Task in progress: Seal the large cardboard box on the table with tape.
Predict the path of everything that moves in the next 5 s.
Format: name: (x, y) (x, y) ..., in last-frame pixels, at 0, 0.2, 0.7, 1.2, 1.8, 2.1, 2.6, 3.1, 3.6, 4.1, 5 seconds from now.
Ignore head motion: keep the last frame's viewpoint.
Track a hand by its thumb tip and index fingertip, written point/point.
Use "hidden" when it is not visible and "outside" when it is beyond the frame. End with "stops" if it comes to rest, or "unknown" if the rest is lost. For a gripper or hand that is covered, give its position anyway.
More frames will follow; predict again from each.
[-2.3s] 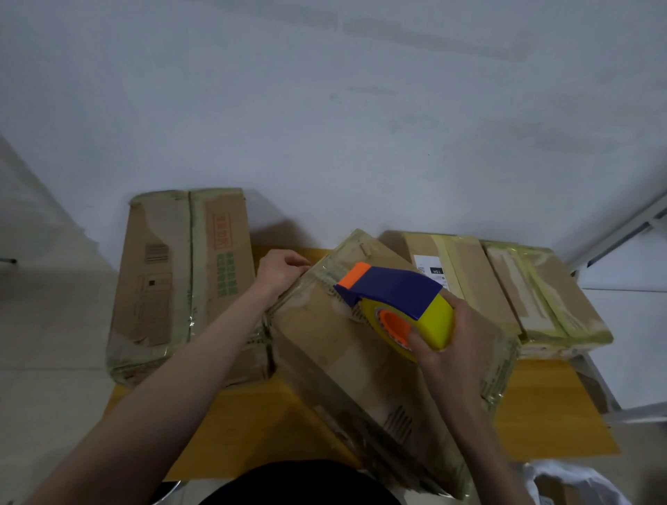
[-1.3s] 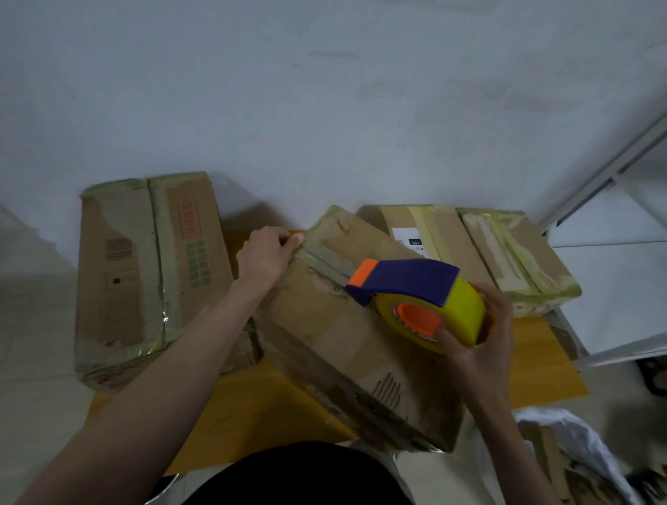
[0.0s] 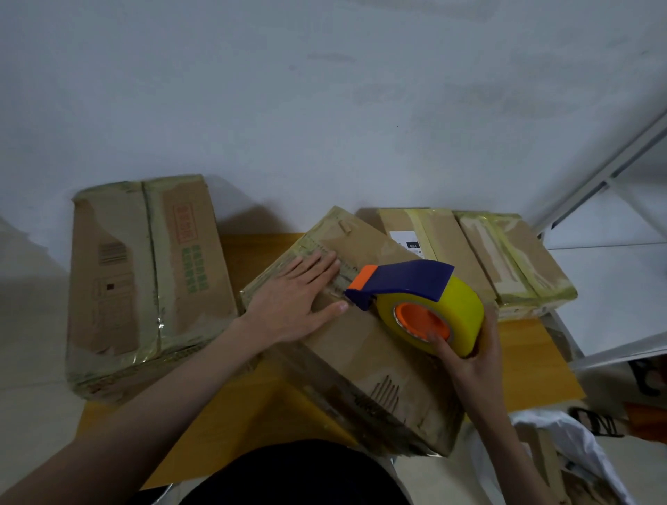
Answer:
large brown cardboard box: (360, 333) (349, 313) (343, 302) (348, 301) (344, 300) (337, 291) (333, 276) (335, 277) (333, 275) (324, 252) (328, 256)
blue and orange tape dispenser with yellow roll: (422, 305) (411, 294) (398, 278) (432, 309) (428, 306) (420, 295) (408, 284) (444, 328) (441, 323) (410, 288) (468, 345)
left hand: (346, 303)/(339, 255) (340, 276)/(340, 239) (332, 268)/(338, 226) (332, 266)/(338, 224) (368, 315)/(372, 261) (358, 296)/(369, 253) (342, 278)/(356, 240) (343, 281)/(357, 240) (388, 352)/(381, 269) (363, 319)/(365, 241) (366, 310)/(361, 238)
right hand: (431, 329)/(463, 289) (410, 314)/(451, 284) (404, 301)/(434, 272) (437, 334)/(464, 295) (435, 325)/(466, 287) (426, 308)/(462, 283) (405, 294)/(446, 262) (445, 351)/(482, 304) (444, 341)/(471, 293) (407, 299)/(439, 261) (464, 367)/(512, 305)

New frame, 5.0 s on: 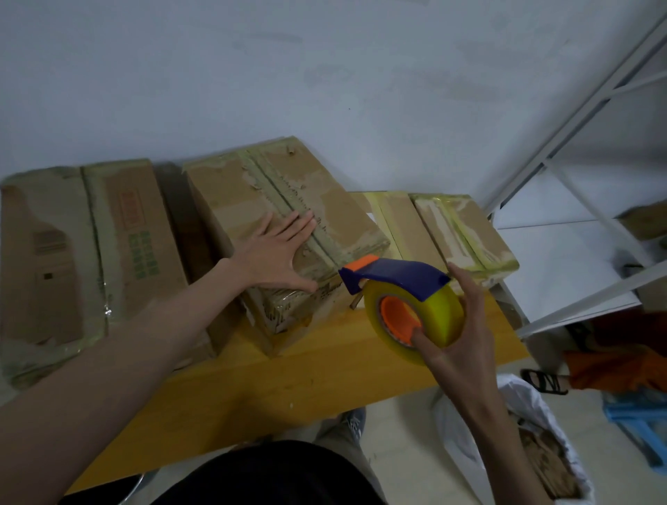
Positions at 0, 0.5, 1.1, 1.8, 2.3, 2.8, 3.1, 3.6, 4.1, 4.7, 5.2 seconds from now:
large brown cardboard box: (281, 234) (283, 236) (282, 232) (282, 230) (285, 230) (281, 243) (276, 251) (281, 251) (281, 252) (288, 294) (290, 332)
blue and orange tape dispenser with yellow roll: (406, 305) (409, 311) (379, 298) (384, 325) (407, 313) (401, 251) (358, 227) (363, 220) (367, 224) (382, 230) (352, 220)
left hand: (320, 284)/(314, 216) (319, 283)/(326, 222) (320, 282)/(325, 224) (321, 282)/(325, 221) (351, 267)/(331, 219) (328, 303)/(325, 245) (320, 312)/(302, 248) (302, 219)/(279, 187) (291, 191)/(269, 158) (303, 231)/(288, 187) (323, 264)/(312, 216)
right hand: (403, 324)/(443, 265) (416, 329)/(428, 275) (370, 294)/(376, 258) (380, 320)/(377, 284) (408, 312)/(415, 270) (405, 262)/(441, 220) (359, 233)/(393, 202) (368, 232)/(397, 196) (372, 234)/(403, 207) (382, 242)/(421, 214) (353, 219)/(377, 195)

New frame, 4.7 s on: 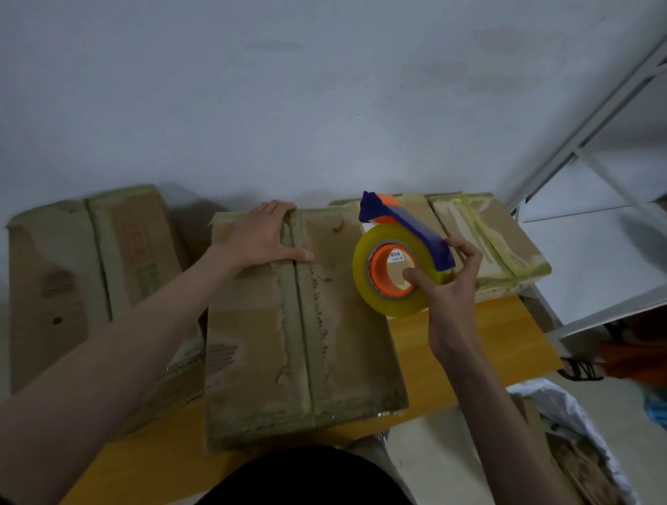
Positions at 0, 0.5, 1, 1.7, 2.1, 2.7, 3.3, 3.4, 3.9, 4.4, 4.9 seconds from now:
large brown cardboard box: (302, 325) (306, 368) (309, 364) (309, 364) (309, 364) (309, 364) (309, 364) (309, 364) (309, 364) (308, 361) (295, 370)
blue and orange tape dispenser with yellow roll: (400, 258) (367, 249) (372, 261) (371, 263) (366, 261) (363, 226) (353, 228) (351, 227) (350, 228) (359, 226) (358, 234)
left hand: (314, 257)/(296, 208) (337, 294)/(323, 238) (293, 207)/(309, 214) (305, 239)/(308, 238) (293, 232)/(300, 234) (242, 223)/(238, 224) (247, 232)/(239, 234) (246, 232)/(238, 233) (246, 235)/(237, 239) (249, 234)/(233, 217) (288, 262)/(257, 226)
right hand: (402, 272)/(444, 240) (367, 250)/(393, 220) (384, 279)/(392, 249) (379, 281)/(391, 243) (377, 283)/(397, 236) (379, 234)/(395, 184) (378, 236)/(378, 189) (377, 234)/(377, 188) (377, 235)/(374, 189) (369, 236)/(387, 209) (366, 246)/(384, 219)

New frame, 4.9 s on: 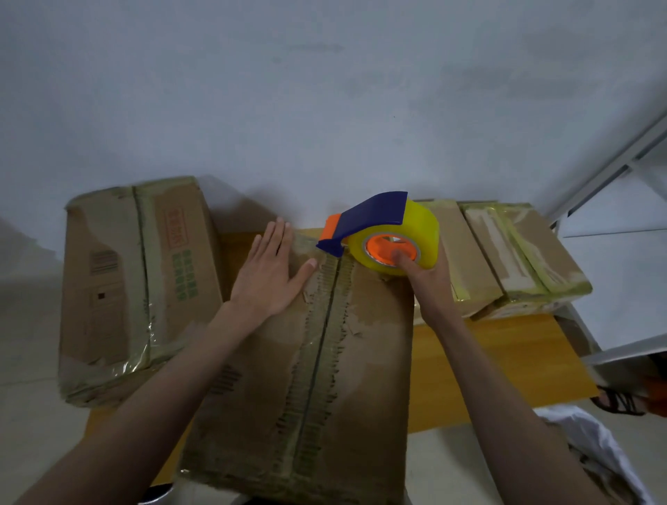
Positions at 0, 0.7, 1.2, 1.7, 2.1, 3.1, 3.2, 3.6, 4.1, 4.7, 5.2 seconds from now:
blue and orange tape dispenser with yellow roll: (386, 235) (421, 246) (438, 252) (436, 252) (447, 254) (493, 280) (488, 283) (494, 285) (511, 285) (496, 286) (482, 317)
left hand: (315, 258)/(287, 221) (327, 269)/(310, 227) (345, 270)/(328, 230) (389, 285)/(365, 235) (388, 290)/(362, 236) (446, 323)/(419, 253) (441, 320)/(416, 253) (435, 317)/(413, 253) stops
right hand: (393, 248)/(413, 223) (439, 257)/(454, 234) (456, 262)/(474, 237) (453, 265)/(474, 240) (465, 268)/(483, 244) (510, 292)/(534, 270) (503, 295)/(528, 268) (516, 303)/(542, 260) (537, 302)/(558, 250) (497, 294)/(518, 250) (486, 323)/(487, 282)

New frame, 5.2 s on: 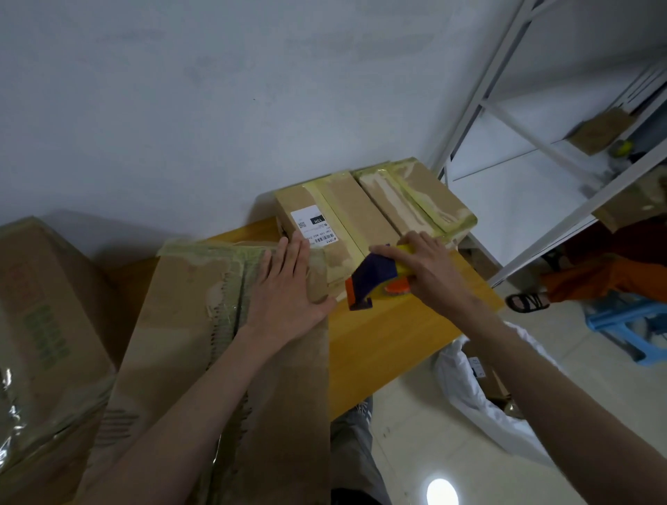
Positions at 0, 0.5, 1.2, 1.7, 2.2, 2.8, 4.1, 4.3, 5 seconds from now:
large brown cardboard box: (219, 377) (221, 376) (225, 372) (227, 375) (229, 380) (228, 380) (236, 376) (233, 375) (240, 375)
blue and orange tape dispenser with yellow roll: (381, 276) (387, 286) (399, 273) (379, 261) (367, 261) (319, 226) (321, 225) (332, 226) (374, 238)
left hand: (337, 291)/(303, 235) (339, 281)/(329, 261) (307, 257)/(309, 240) (304, 250)/(309, 238) (267, 244)/(274, 240) (230, 247)/(239, 237) (228, 244)/(234, 249) (289, 249)/(292, 245) (315, 241)/(323, 241)
right hand: (387, 280)/(376, 242) (402, 290)/(396, 249) (402, 280)/(432, 247) (372, 273)/(383, 259) (360, 271)/(372, 254) (308, 239)/(337, 213) (313, 242)/(340, 211) (324, 246)/(350, 215) (364, 250)/(385, 229)

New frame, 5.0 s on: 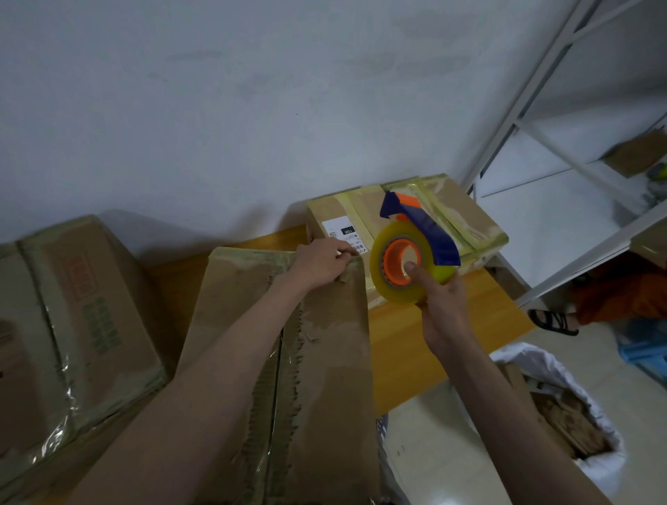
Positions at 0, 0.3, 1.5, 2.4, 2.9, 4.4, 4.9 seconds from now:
large brown cardboard box: (273, 377) (269, 376) (279, 384) (298, 377) (322, 343) (322, 391) (309, 384)
blue and orange tape dispenser with yellow roll: (412, 252) (412, 257) (381, 256) (408, 258) (443, 270) (419, 314) (414, 400)
left hand: (350, 251)/(357, 252) (365, 252)/(347, 260) (228, 256)/(225, 241) (231, 271)/(219, 263) (215, 280)/(197, 284) (283, 365)/(250, 280) (282, 356)/(261, 277)
right hand: (402, 264)/(422, 243) (403, 269)/(424, 248) (374, 270)/(395, 242) (399, 274)/(422, 243) (445, 285)/(453, 258) (421, 328)/(424, 300) (439, 416)/(415, 376)

